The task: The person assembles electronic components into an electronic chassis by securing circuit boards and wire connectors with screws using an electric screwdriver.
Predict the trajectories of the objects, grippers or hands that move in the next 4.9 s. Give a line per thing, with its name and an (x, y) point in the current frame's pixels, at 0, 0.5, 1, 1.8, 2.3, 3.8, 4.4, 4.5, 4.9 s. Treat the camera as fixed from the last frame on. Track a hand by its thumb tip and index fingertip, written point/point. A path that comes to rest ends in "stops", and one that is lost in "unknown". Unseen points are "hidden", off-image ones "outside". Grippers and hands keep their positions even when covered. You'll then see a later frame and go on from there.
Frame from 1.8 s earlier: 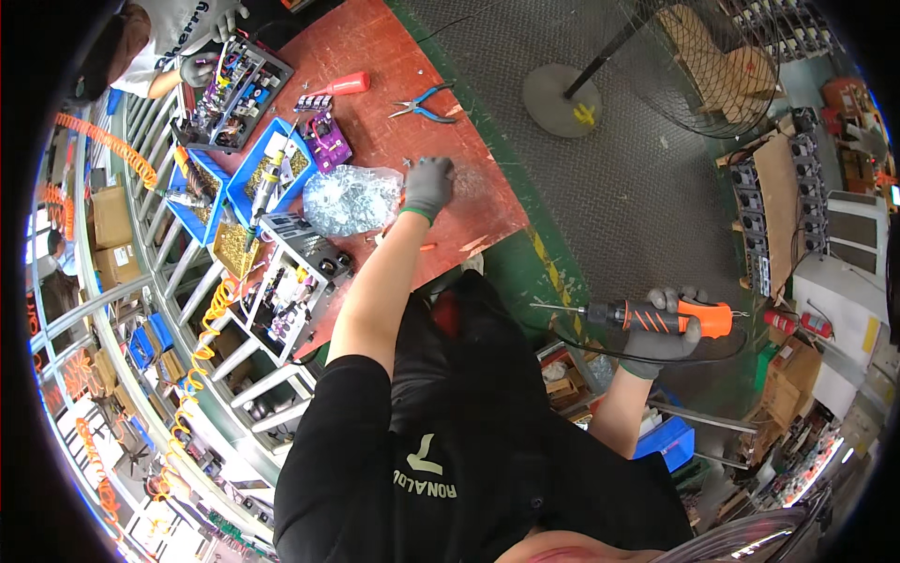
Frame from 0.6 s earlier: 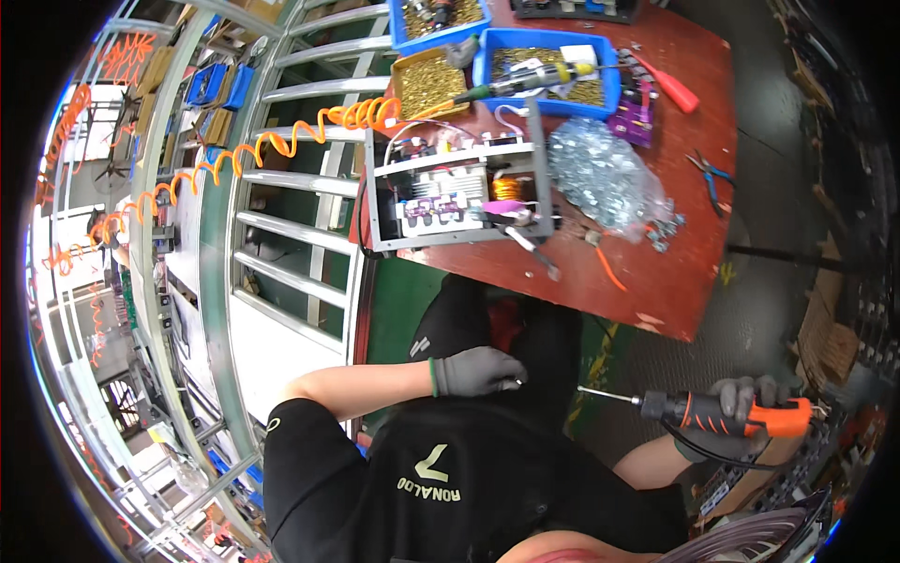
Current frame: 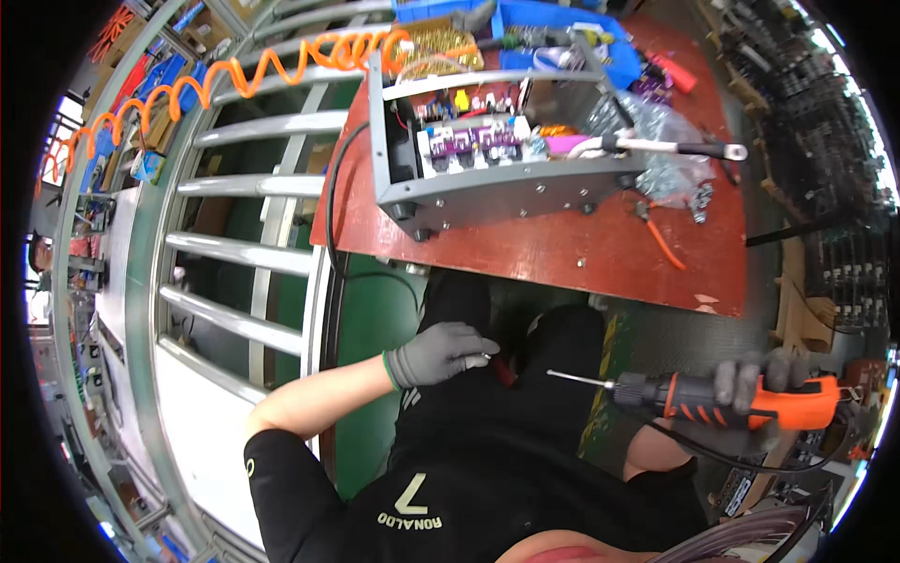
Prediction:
orange and black electric screwdriver: (724, 400) (750, 501) (756, 427) (768, 372) (766, 477) (740, 286) (713, 284) (712, 281) (710, 289)
left hand: (485, 365)/(495, 350) (483, 358)/(483, 350) (495, 342)/(494, 336) (558, 337)/(555, 333) (491, 355)/(498, 338) (437, 162)/(436, 142) (439, 166)/(444, 153) (439, 165)/(447, 151) (429, 175)/(447, 161)
right hand: (778, 425)/(798, 377) (744, 532)/(803, 492) (759, 448)/(796, 414) (799, 410)/(820, 380) (780, 513)/(826, 461) (824, 321)/(835, 264) (815, 301)/(810, 248) (813, 302)/(805, 248) (809, 284)/(795, 262)

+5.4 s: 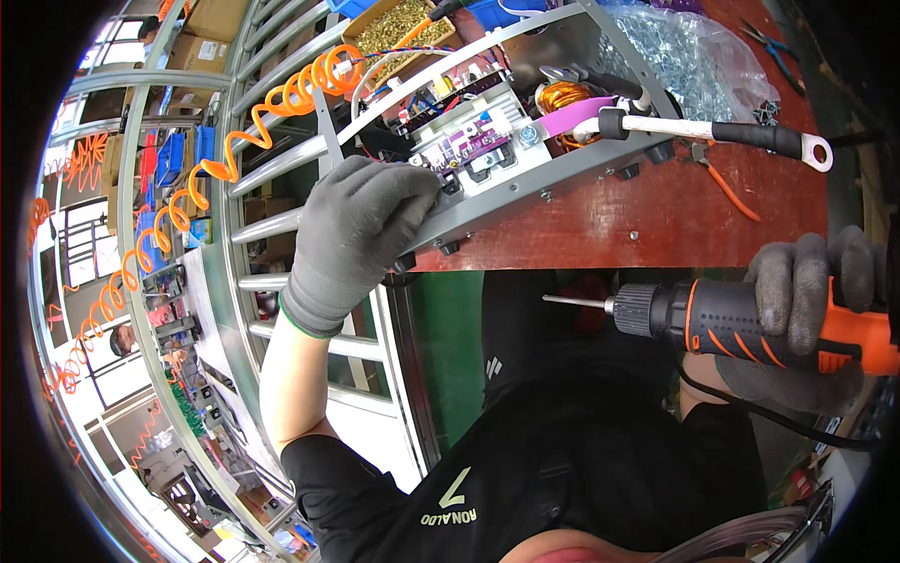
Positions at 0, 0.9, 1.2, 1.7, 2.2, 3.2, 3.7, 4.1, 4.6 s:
orange and black electric screwdriver: (750, 322) (747, 328) (752, 347) (847, 332) (644, 160) hidden hidden hidden hidden
left hand: (418, 201)/(423, 183) (423, 200)/(428, 185) (426, 201)/(432, 181) (491, 259)/(434, 198) (501, 239)/(451, 192) (492, 235)/(456, 192) (481, 223)/(443, 183) (507, 222)/(457, 176) (513, 245)/(466, 192)
right hand: (829, 360)/(857, 316) (816, 379)/(848, 334) (846, 410)/(881, 324) unknown

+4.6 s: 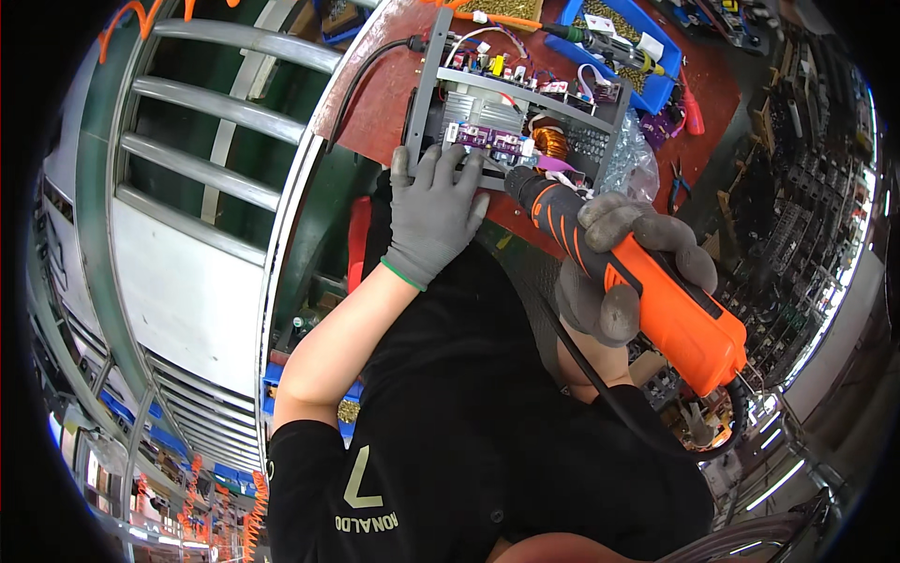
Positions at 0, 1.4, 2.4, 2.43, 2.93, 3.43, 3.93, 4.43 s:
orange and black electric screwdriver: (626, 270) (582, 263) (594, 265) (584, 274) (596, 230) (575, 222) (585, 232) (594, 239)
right hand: (619, 308)/(707, 251) (550, 306)/(643, 244) (547, 259)/(638, 212) (538, 261)/(628, 212) (555, 237)/(628, 171) (533, 246)/(554, 186) (553, 245)/(589, 174) (549, 246)/(605, 179)

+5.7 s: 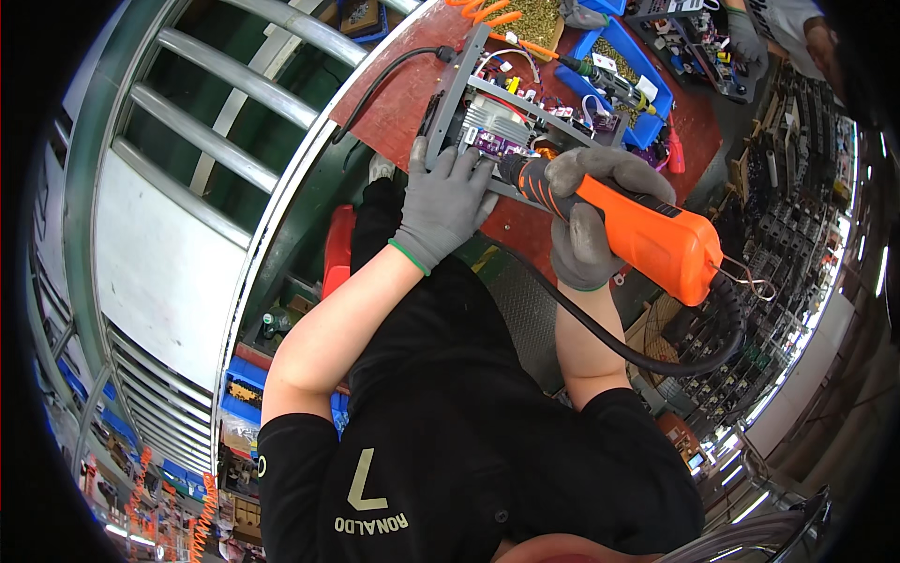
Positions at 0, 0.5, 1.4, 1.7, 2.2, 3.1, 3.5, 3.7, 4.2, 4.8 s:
left hand: (491, 196)/(483, 162) (491, 196)/(484, 161) (482, 217)/(481, 193) (509, 190)/(495, 154) (504, 189)/(490, 157) stops
right hand: (573, 223)/(627, 165) (583, 209)/(639, 152) (602, 199)/(657, 136) (605, 200)/(655, 139) (581, 192)/(630, 139) (599, 182)/(640, 137) (560, 186)/(605, 155) (554, 208)/(596, 157) (567, 200)/(616, 148) (558, 201)/(614, 147)

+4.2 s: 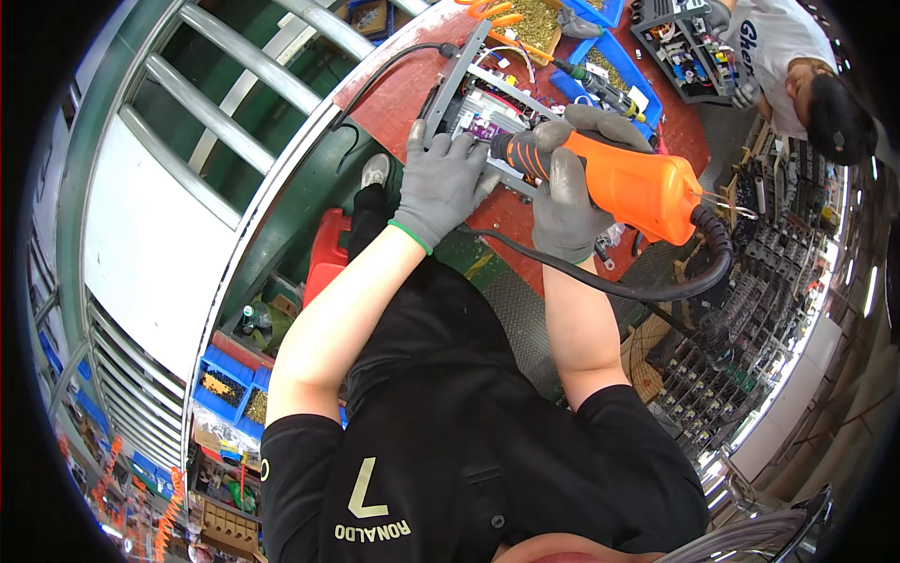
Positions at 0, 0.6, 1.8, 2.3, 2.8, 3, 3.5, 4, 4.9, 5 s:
orange and black electric screwdriver: (602, 173) (600, 173) (580, 149) (585, 147) (595, 146) (590, 147) (585, 144) (576, 140) (682, 378) (673, 386)
left hand: (493, 175)/(479, 153) (490, 177)/(481, 147) (494, 180)/(480, 156) (493, 178)/(480, 156) (492, 176)/(479, 155) (491, 176)/(480, 151) (491, 174)/(478, 151) (490, 173)/(477, 151) (437, 139)/(455, 122) (453, 135)/(452, 125)
right hand: (557, 152)/(602, 112) (548, 152)/(600, 110) (516, 165)/(554, 96) (524, 153)/(544, 104) (529, 147)/(556, 97) (528, 148)/(542, 109) (516, 151)/(517, 109) (509, 145)/(515, 104) (694, 394)/(717, 375) (684, 401)/(707, 384)

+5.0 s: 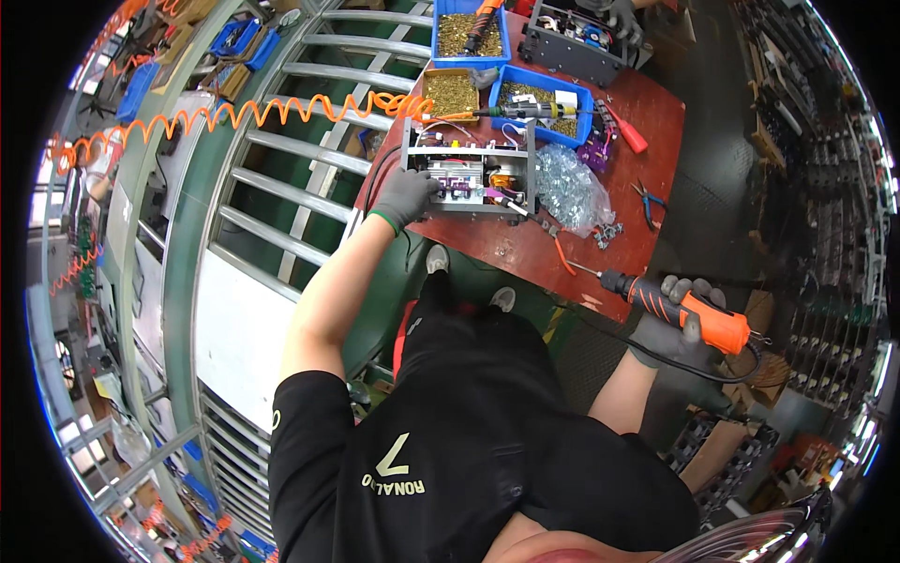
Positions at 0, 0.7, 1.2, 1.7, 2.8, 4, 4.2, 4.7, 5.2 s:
orange and black electric screwdriver: (675, 307) (651, 286) (609, 265) (603, 244) (652, 270) (658, 270) (663, 272) (659, 292) (582, 304)
left hand: (433, 199)/(431, 193) (434, 201)/(429, 192) (450, 231)/(443, 199) (445, 230)/(446, 200) (473, 220)/(463, 193) (448, 221)/(437, 197) (445, 221)/(436, 196) (434, 218)/(432, 200) (413, 212)/(409, 202)
right hand: (695, 317)/(718, 289) (661, 298)/(693, 267) (626, 286)/(665, 241) (623, 266)/(660, 213) (667, 290)/(693, 242) (668, 288)/(693, 246) (672, 290)/(695, 247) (664, 312)/(686, 274) (604, 328)/(615, 317)

